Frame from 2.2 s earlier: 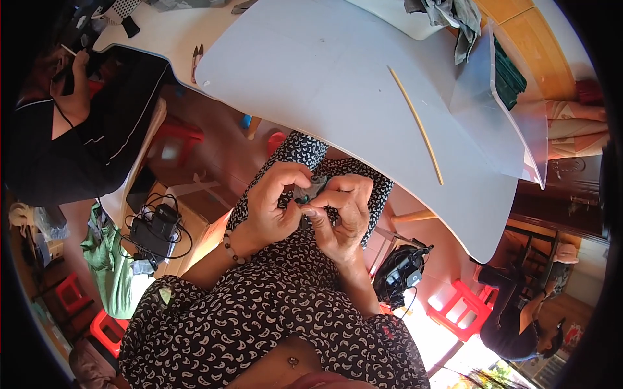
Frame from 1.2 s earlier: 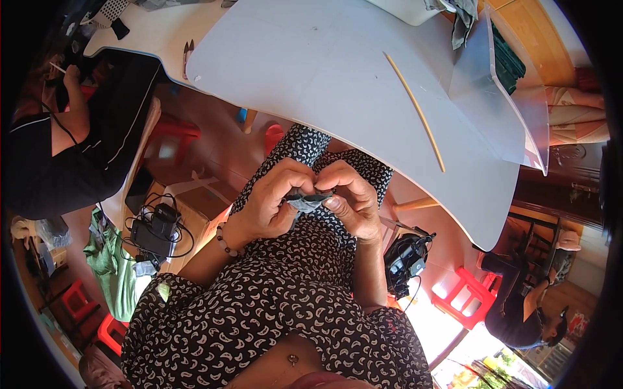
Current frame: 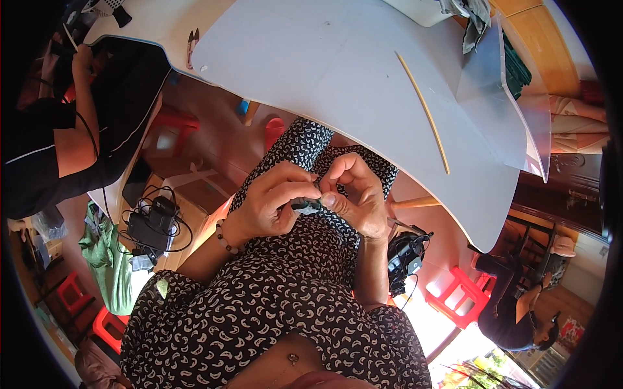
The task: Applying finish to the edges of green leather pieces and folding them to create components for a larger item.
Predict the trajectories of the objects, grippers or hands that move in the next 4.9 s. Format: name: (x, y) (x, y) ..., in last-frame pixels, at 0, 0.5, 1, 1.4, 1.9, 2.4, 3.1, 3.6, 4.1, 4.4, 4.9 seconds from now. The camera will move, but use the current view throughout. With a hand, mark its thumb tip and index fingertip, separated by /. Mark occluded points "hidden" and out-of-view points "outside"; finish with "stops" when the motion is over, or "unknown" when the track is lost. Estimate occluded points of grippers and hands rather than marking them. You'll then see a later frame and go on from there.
green and grey leather piece: (308, 204) (306, 201) (305, 201) (304, 201) (301, 196) (299, 199) (304, 191) (299, 194) (298, 176) (300, 173) (297, 178)
left hand: (293, 198)/(319, 189) (293, 192)/(315, 184) (297, 193)/(308, 185) (300, 197)/(310, 184) (304, 198)/(301, 179) (302, 198)/(303, 184) (307, 191)/(302, 176) (308, 196)/(300, 179) (295, 178)/(296, 161) (298, 182)/(298, 169) (287, 176)/(294, 175)
right hand: (317, 199)/(332, 176) (313, 190)/(330, 172) (313, 190)/(327, 173) (311, 188)/(324, 174) (308, 184)/(318, 172) (307, 184)/(321, 169) (308, 194)/(319, 180) (299, 206)/(310, 183) (302, 182)/(312, 173) (310, 169)/(313, 168) (304, 179)/(315, 171)

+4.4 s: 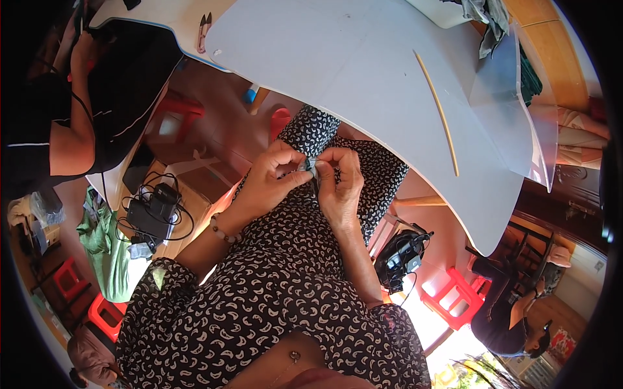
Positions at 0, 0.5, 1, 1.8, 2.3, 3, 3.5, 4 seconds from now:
green and grey leather piece: (310, 166) (307, 171) (315, 171) (321, 170) (328, 171) (311, 193) (329, 177) (327, 200)
left hand: (307, 175)/(308, 161) (297, 168)/(304, 167) (309, 174)/(308, 182) (311, 168)/(320, 176) (335, 194)/(326, 164) (295, 188)/(295, 200) (323, 193)/(325, 182) (309, 185)/(308, 177)
right hand: (319, 163)/(323, 162) (315, 172)/(326, 165) (323, 167)/(326, 170) (327, 176)/(338, 176) (345, 167)/(343, 173) (354, 188)/(331, 196) (340, 180)/(334, 187) (340, 187)/(335, 196)

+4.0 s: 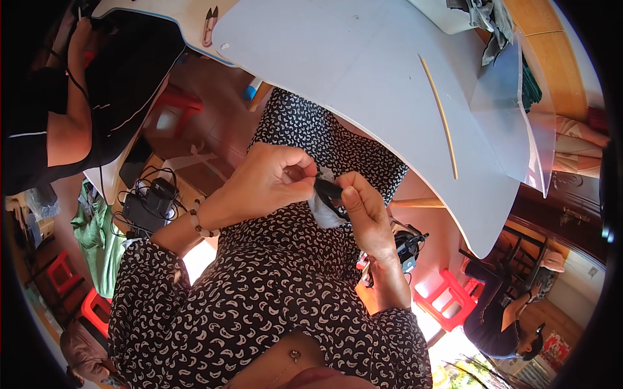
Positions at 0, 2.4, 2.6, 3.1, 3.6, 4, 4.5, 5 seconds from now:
green and grey leather piece: (328, 199) (340, 164) (344, 149) (325, 151) (328, 144) (317, 143) (325, 152) (333, 155)
left hand: (311, 184)/(310, 175) (339, 143)/(332, 123) (338, 178)/(328, 140) (328, 172)/(321, 155) (323, 159)/(318, 150) (307, 144)/(302, 139) (317, 168)/(314, 146) (319, 172)/(318, 160)
right hand: (342, 186)/(336, 195) (339, 175)/(337, 167) (353, 163)/(349, 162) (341, 159)/(339, 161) (331, 162)/(332, 163) (309, 179)/(317, 175) (334, 175)/(340, 163) (331, 167)/(329, 172)

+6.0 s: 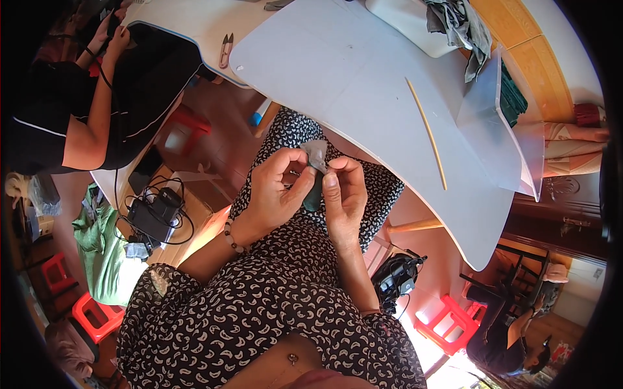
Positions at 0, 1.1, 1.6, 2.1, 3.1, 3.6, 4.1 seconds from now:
green and grey leather piece: (315, 170) (315, 172) (315, 184) (312, 179) (304, 165) (303, 163) (316, 155)
left hand: (311, 171)/(308, 161) (309, 171)/(306, 166) (303, 169)/(301, 171) (298, 164)/(298, 167) (303, 149)/(306, 153) (315, 189)/(315, 187) (311, 182)/(311, 171)
right hand: (327, 173)/(330, 166) (319, 186)/(327, 175) (331, 186)/(320, 181) (313, 194)/(313, 183) (306, 200)/(322, 177) (320, 180)/(326, 173) (331, 169)/(321, 175)

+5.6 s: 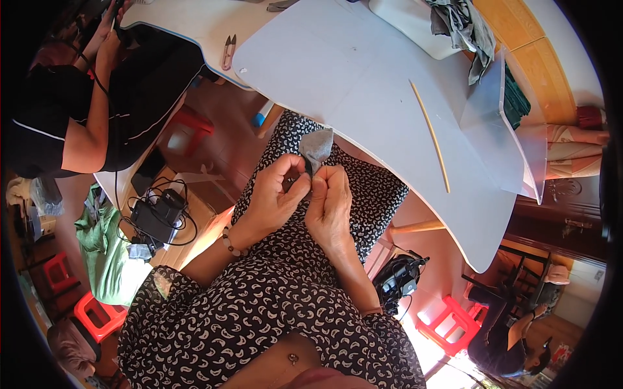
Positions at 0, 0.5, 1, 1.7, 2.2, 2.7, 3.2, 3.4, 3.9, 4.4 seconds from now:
green and grey leather piece: (313, 156) (302, 157) (304, 166) (303, 153) (296, 145) (301, 139) (304, 148) (302, 150) (314, 160) (319, 163)
left hand: (308, 178)/(305, 173) (306, 174)/(299, 165) (309, 176)/(305, 161) (301, 173)/(297, 161) (300, 166)/(296, 156) (305, 162)/(301, 151) (309, 174)/(302, 162) (305, 177)/(299, 165) (309, 182)/(303, 169) (316, 178)/(314, 161)
right hand: (315, 178)/(319, 179) (314, 174)/(320, 172) (320, 171)/(322, 171) (312, 172)/(319, 166) outside outside (324, 162)/(326, 157) (318, 168)/(325, 165) (311, 182)/(322, 186) (327, 171)/(334, 173)

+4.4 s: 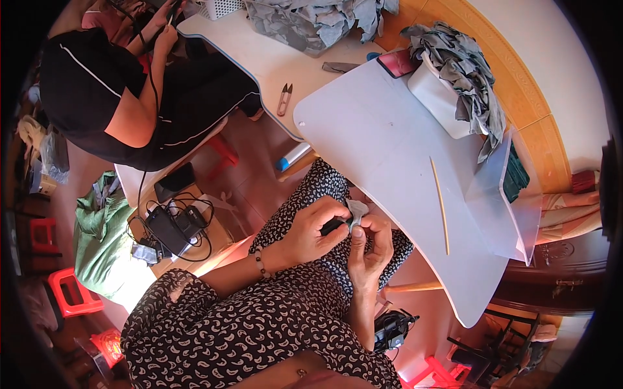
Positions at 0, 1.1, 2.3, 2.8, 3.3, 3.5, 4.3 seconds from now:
green and grey leather piece: (350, 216) (349, 214) (354, 217) (351, 222) (359, 231) (356, 232) (346, 227)
left hand: (345, 228)/(347, 214) (341, 223)/(342, 210) (349, 223)/(352, 213) (348, 226)/(351, 215) (350, 237)/(355, 227) (350, 236)/(353, 226) (346, 227)/(350, 218)
right hand: (356, 224)/(360, 226) (347, 226)/(357, 228) (358, 226)/(363, 225) (356, 231)/(362, 231) (366, 236)/(372, 235) (364, 234)/(368, 234) (351, 230)/(356, 230)

